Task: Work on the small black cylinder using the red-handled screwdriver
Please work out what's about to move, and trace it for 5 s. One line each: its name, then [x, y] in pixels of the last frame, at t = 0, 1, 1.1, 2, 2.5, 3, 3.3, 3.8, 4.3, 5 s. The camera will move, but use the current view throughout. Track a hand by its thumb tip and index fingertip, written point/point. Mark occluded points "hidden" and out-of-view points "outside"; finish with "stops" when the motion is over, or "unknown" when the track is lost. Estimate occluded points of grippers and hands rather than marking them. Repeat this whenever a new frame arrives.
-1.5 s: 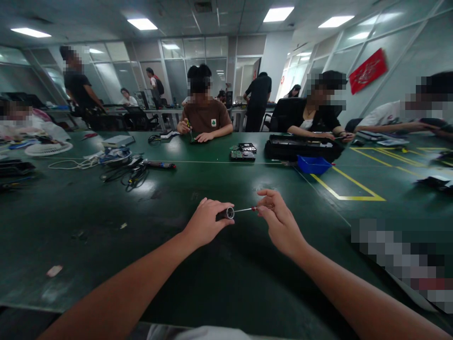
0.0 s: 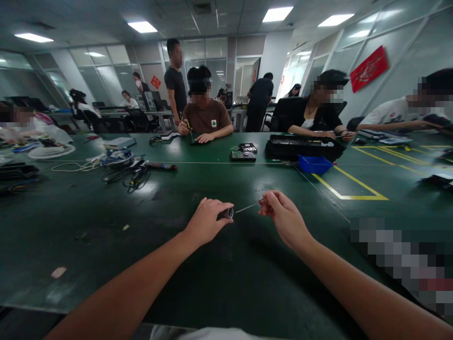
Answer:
red-handled screwdriver: [259, 202] [253, 210] [253, 208] [254, 212] [254, 205] [256, 205] [255, 208] stops
round silver-rimmed end cap: [230, 213] [230, 213] [229, 213] [231, 216] [231, 213] [230, 215] [232, 217] [231, 216] [231, 217] [236, 221]
right hand: [267, 192]/[263, 198] [253, 204]/[256, 214] [253, 207]/[252, 209] [256, 209]/[248, 198] [260, 200]/[256, 200] [261, 197]/[257, 202] [260, 199]/[256, 205] [260, 199]/[256, 205] [259, 201]/[256, 206] [258, 203]/[255, 207]

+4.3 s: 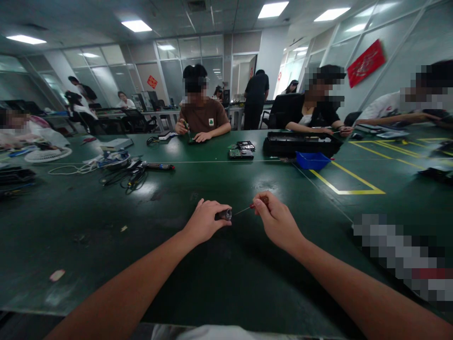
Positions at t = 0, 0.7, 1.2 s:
small black cylinder: [222, 215] [222, 214] [216, 201]
left hand: [230, 224]/[232, 210] [230, 223]/[232, 210] [222, 202]/[223, 197]

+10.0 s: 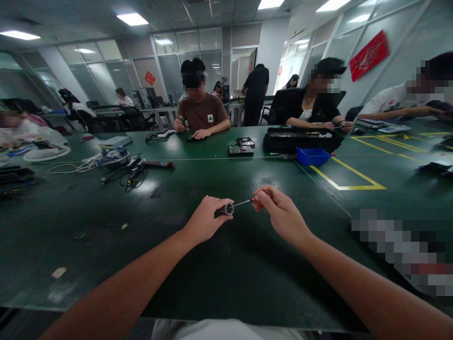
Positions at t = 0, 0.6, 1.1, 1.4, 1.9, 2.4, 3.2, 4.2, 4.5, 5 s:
right hand: [257, 192]/[254, 197] [260, 193]/[256, 196] [259, 197]/[255, 199] [258, 197]/[255, 204] [254, 199]/[248, 201] [251, 202]/[245, 199] [257, 197]/[254, 199] [265, 185]/[262, 195] [260, 193]/[260, 202] [256, 193]/[256, 203]

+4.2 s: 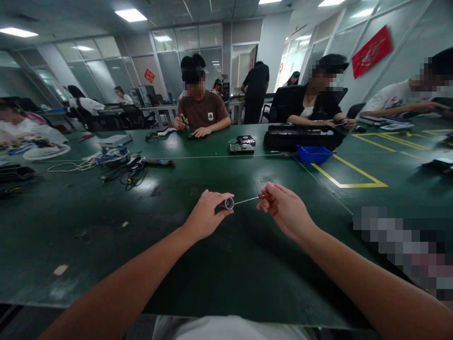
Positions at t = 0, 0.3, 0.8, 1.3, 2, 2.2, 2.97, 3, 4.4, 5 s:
red-handled screwdriver: [260, 196] [257, 199] [255, 201] [253, 204] [253, 205] [252, 203] [255, 199] [255, 199] [251, 201] [251, 201]
right hand: [266, 182]/[263, 193] [261, 190]/[260, 200] [257, 191]/[257, 201] [255, 196]/[249, 199] [257, 195]/[251, 198] [254, 199]/[252, 192] [259, 191]/[256, 196] [259, 192]/[256, 197] [254, 197]/[252, 198] [256, 198]/[253, 199]

